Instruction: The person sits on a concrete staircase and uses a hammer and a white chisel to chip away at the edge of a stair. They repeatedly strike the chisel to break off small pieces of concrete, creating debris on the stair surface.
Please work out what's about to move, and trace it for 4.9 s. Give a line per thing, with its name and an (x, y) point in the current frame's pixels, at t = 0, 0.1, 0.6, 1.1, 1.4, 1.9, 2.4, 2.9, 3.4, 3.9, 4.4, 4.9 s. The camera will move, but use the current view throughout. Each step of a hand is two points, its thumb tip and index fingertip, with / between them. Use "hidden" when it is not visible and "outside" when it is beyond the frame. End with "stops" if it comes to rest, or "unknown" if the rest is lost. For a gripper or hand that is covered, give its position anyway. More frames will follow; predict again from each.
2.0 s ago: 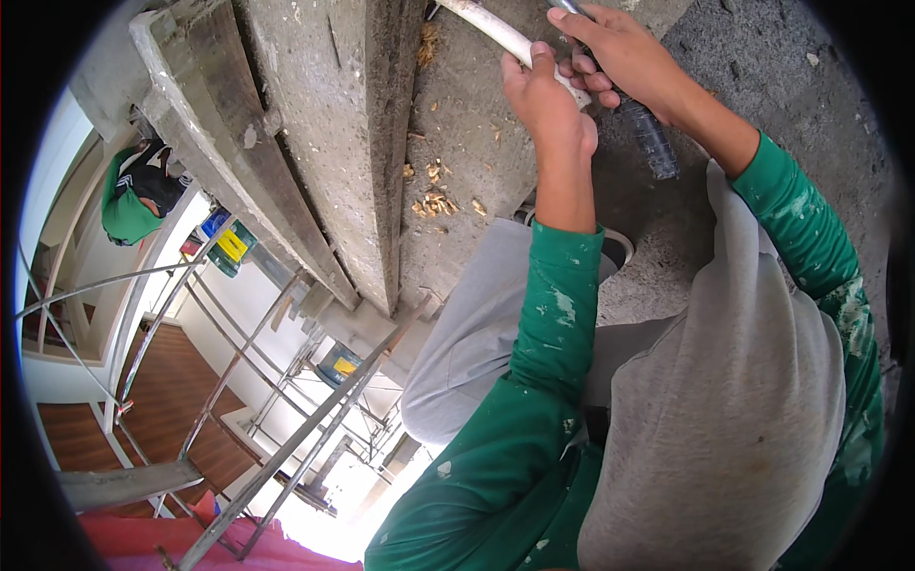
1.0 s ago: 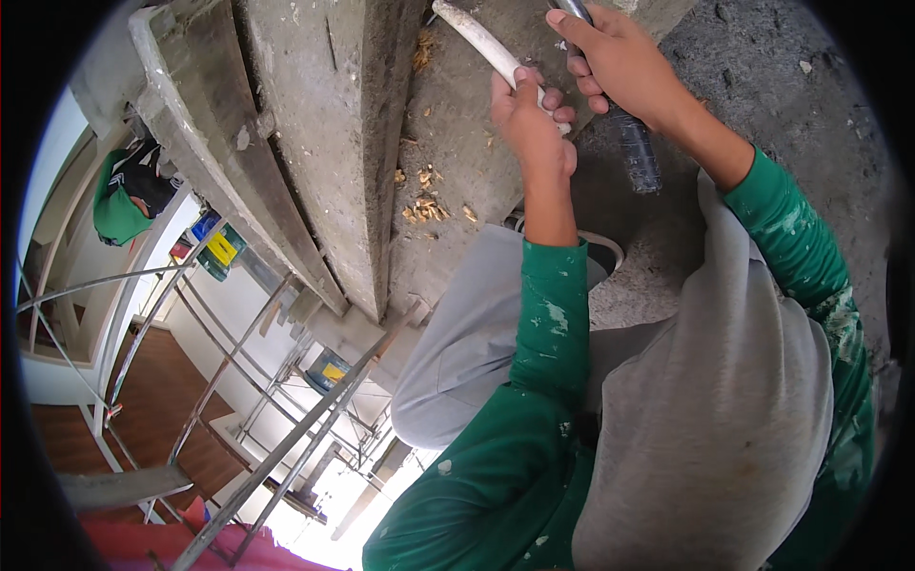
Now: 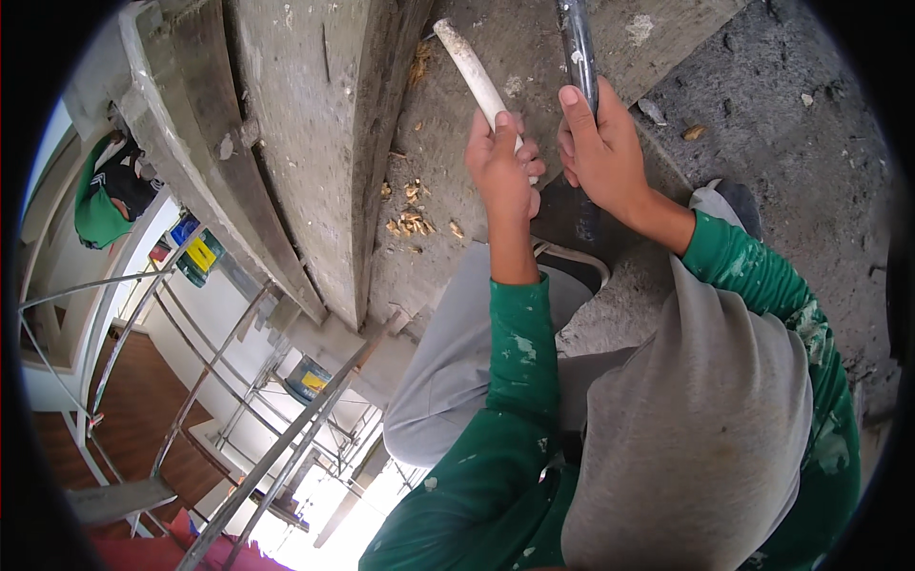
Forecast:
white pipe-like chisel: (490, 100) (491, 100) (482, 107) (478, 109) (484, 100) (480, 99) (492, 82) (540, 38) (581, 57) (476, 108) (487, 87) (500, 84)
claw hammer with black grip: (583, 86) (575, 99) (583, 105) (543, 116) (580, 96) (564, 87) (598, 71) (641, 57) (698, 35) (683, 54) (577, 87) (580, 72)
left hand: (503, 113)/(509, 113) (503, 112)/(510, 111) (489, 119)/(499, 124) (483, 119)/(486, 101) (488, 107)/(493, 95) (482, 99)/(490, 93) (483, 80)/(504, 76) (534, 33)/(568, 39) (574, 86)/(586, 91) (478, 123)/(495, 137) (487, 98)/(514, 106) (498, 88)/(527, 97)
right hand: (562, 98)/(557, 113) (551, 116)/(545, 122) (554, 117)/(558, 130) (535, 129)/(547, 134) (547, 110)/(555, 116) (539, 97)/(558, 110) (552, 58)/(572, 82) (597, 41)/(606, 55) (663, 11)/(664, 31) (651, 15)/(651, 41) (557, 98)/(571, 115) (542, 52)/(557, 81)

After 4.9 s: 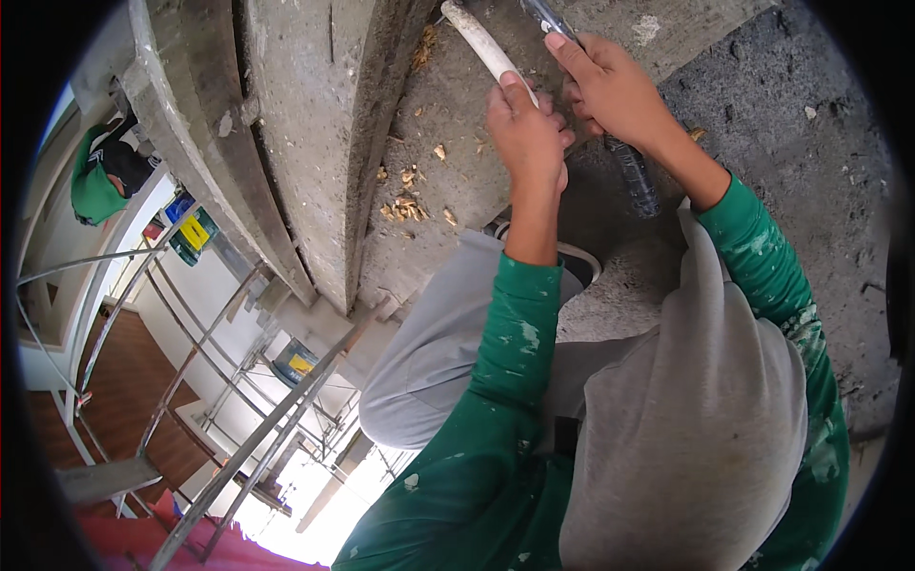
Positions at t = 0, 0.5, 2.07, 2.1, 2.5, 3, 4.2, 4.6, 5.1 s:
white pipe-like chisel: (506, 71) (495, 76) (469, 93) (461, 96) (480, 104) (455, 106) (479, 95) (490, 86) (483, 79)
claw hammer with black grip: (588, 66) (592, 56) (572, 69) (574, 67) (602, 70) (577, 96) (575, 93) (604, 89) (563, 66)
left hand: (504, 75)/(532, 86) (493, 87)/(521, 97) (472, 98)/(495, 115) (464, 109)/(486, 126) (491, 122)/(478, 143) (449, 121)/(453, 144) (473, 111)/(496, 136) (486, 96)/(511, 122) (482, 81)/(499, 113)
right hand: (551, 43)/(563, 73) (555, 45)/(567, 75) (536, 63)/(558, 89) (537, 57)/(556, 87) (566, 59)/(584, 90) (558, 108)/(570, 126) (557, 121)/(568, 123) (577, 99)/(584, 109) (540, 74)/(558, 86)

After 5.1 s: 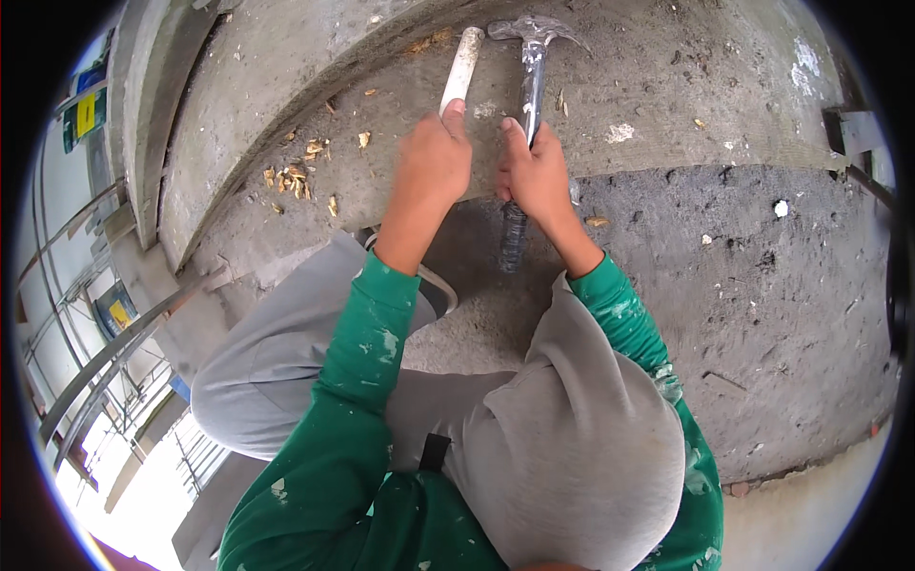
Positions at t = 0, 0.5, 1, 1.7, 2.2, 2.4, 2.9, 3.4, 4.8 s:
white pipe-like chisel: (453, 100) (438, 95) (396, 104) (383, 103) (414, 102) (392, 99) (423, 113) (443, 107) (499, 85)
claw hammer with black grip: (529, 126) (550, 139) (581, 162) (574, 162) (575, 162) (578, 158) (578, 163) (582, 165) (548, 107)
left hand: (455, 102)/(443, 135) (448, 94)/(427, 122) (402, 119)/(384, 127) (389, 117)/(374, 128) (430, 122)/(415, 135) (399, 124)/(381, 123) (428, 137)/(415, 142) (436, 127)/(442, 141) (503, 90)/(516, 89)
right hand: (507, 122)/(513, 138) (521, 123)/(525, 145) (563, 147)/(568, 169) (557, 147)/(552, 165) (560, 146)/(554, 160) (557, 146)/(549, 162) (560, 147)/(551, 163) (566, 147)/(556, 159) (545, 67)/(529, 95)

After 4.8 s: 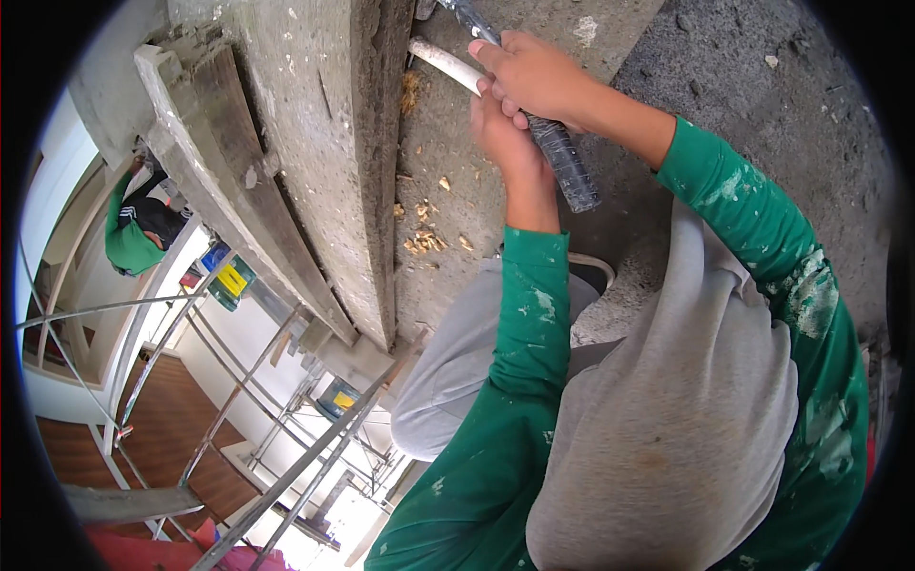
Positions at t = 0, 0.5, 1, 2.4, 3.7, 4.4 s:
white pipe-like chisel: (473, 80) (477, 73) (477, 65) (471, 99) (471, 107) (462, 121)
claw hammer with black grip: (512, 66) (511, 48) (508, 36) (508, 78) (535, 28) (510, 97)
left hand: (477, 82)/(491, 69) (481, 68)/(499, 60) (491, 61)/(496, 51) (488, 91)/(497, 93) (457, 106)/(496, 109) (494, 119)/(501, 124)
right hand: (469, 45)/(492, 70) (477, 28)/(499, 74) (460, 11)/(479, 55) (469, 79)/(496, 93) (491, 46)/(512, 70) (491, 105)/(507, 111)

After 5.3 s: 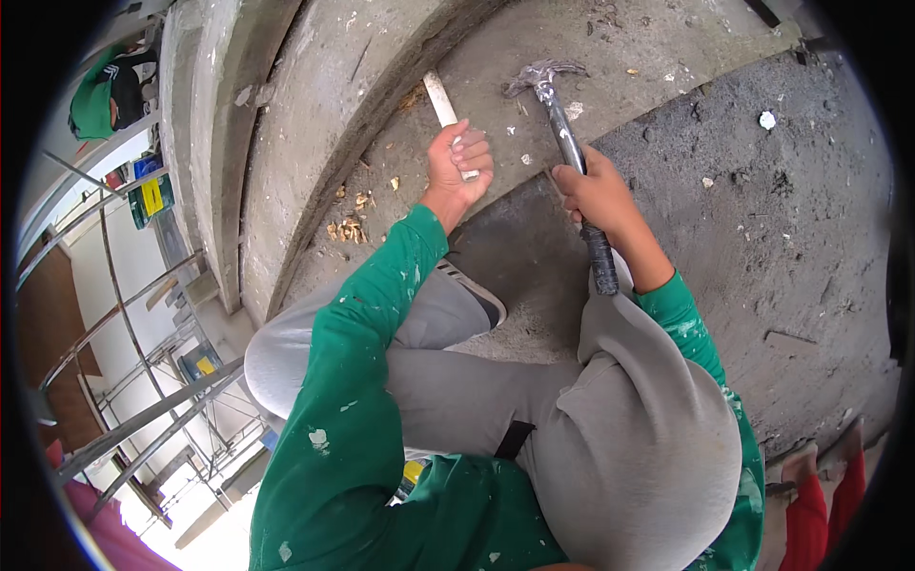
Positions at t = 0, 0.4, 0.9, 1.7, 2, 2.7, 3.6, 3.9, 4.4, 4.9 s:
white pipe-like chisel: (449, 123) (465, 101) (415, 140) (423, 132) (424, 136) (426, 147) (419, 148) (455, 125) (500, 110) (546, 97)
claw hammer with black grip: (573, 157) (581, 164) (551, 158) (536, 149) (538, 113) (579, 89) (492, 172) (519, 109) (659, 98) (667, 117)
left hand: (465, 121)/(456, 138) (490, 91)/(481, 114) (434, 149)/(435, 152) (454, 154)/(456, 167) (456, 153)/(457, 175) (447, 157)/(469, 177) (429, 145)/(451, 166) (430, 142)/(453, 163) (487, 164)/(493, 176) (499, 188)/(500, 192)
right hand: (557, 170)/(562, 171) (566, 183)/(574, 185) (525, 167)/(537, 167) (516, 167)/(529, 152) (504, 87)/(527, 95) (544, 105)/(588, 114) (493, 196)/(493, 183) (488, 128)/(519, 118) (630, 100)/(663, 106) (646, 26)/(662, 33)

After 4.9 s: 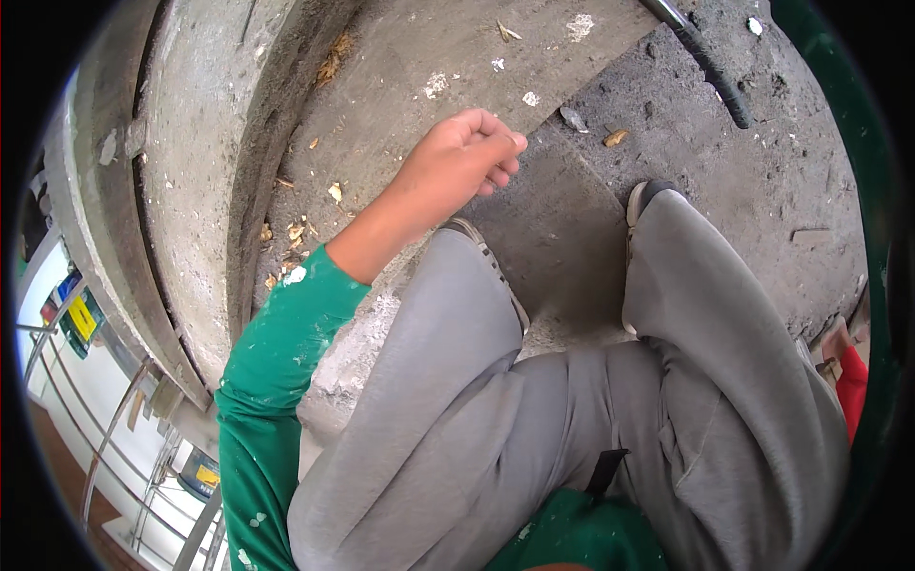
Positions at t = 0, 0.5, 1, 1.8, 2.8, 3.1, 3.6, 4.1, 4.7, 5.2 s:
white pipe-like chisel: outside outside (389, 117) (369, 129) (347, 146) (356, 146) (341, 152) (338, 154) (338, 148) (339, 146)
claw hammer with black grip: (683, 31) (670, 12) outside (678, 13) (701, 43) (698, 27) (628, 87) (571, 74) (556, 127) (523, 69)
left hand: (519, 140)/(515, 148) (512, 101)/(522, 113) (405, 143)/(394, 125) (384, 153)/(354, 109) (360, 170)/(334, 146) (366, 172)/(345, 151) (346, 172)/(331, 147) (344, 179)/(328, 146) (338, 172)/(328, 144) (338, 169)/(329, 140)
right hand: outside outside/(630, 27) (640, 25)/(660, 12) (679, 48)/(697, 29) (674, 49)/(688, 34) (669, 32)/(686, 20) (626, 107)/(651, 103) (567, 92)/(559, 65) (535, 154)/(526, 133) (490, 108)/(493, 58)

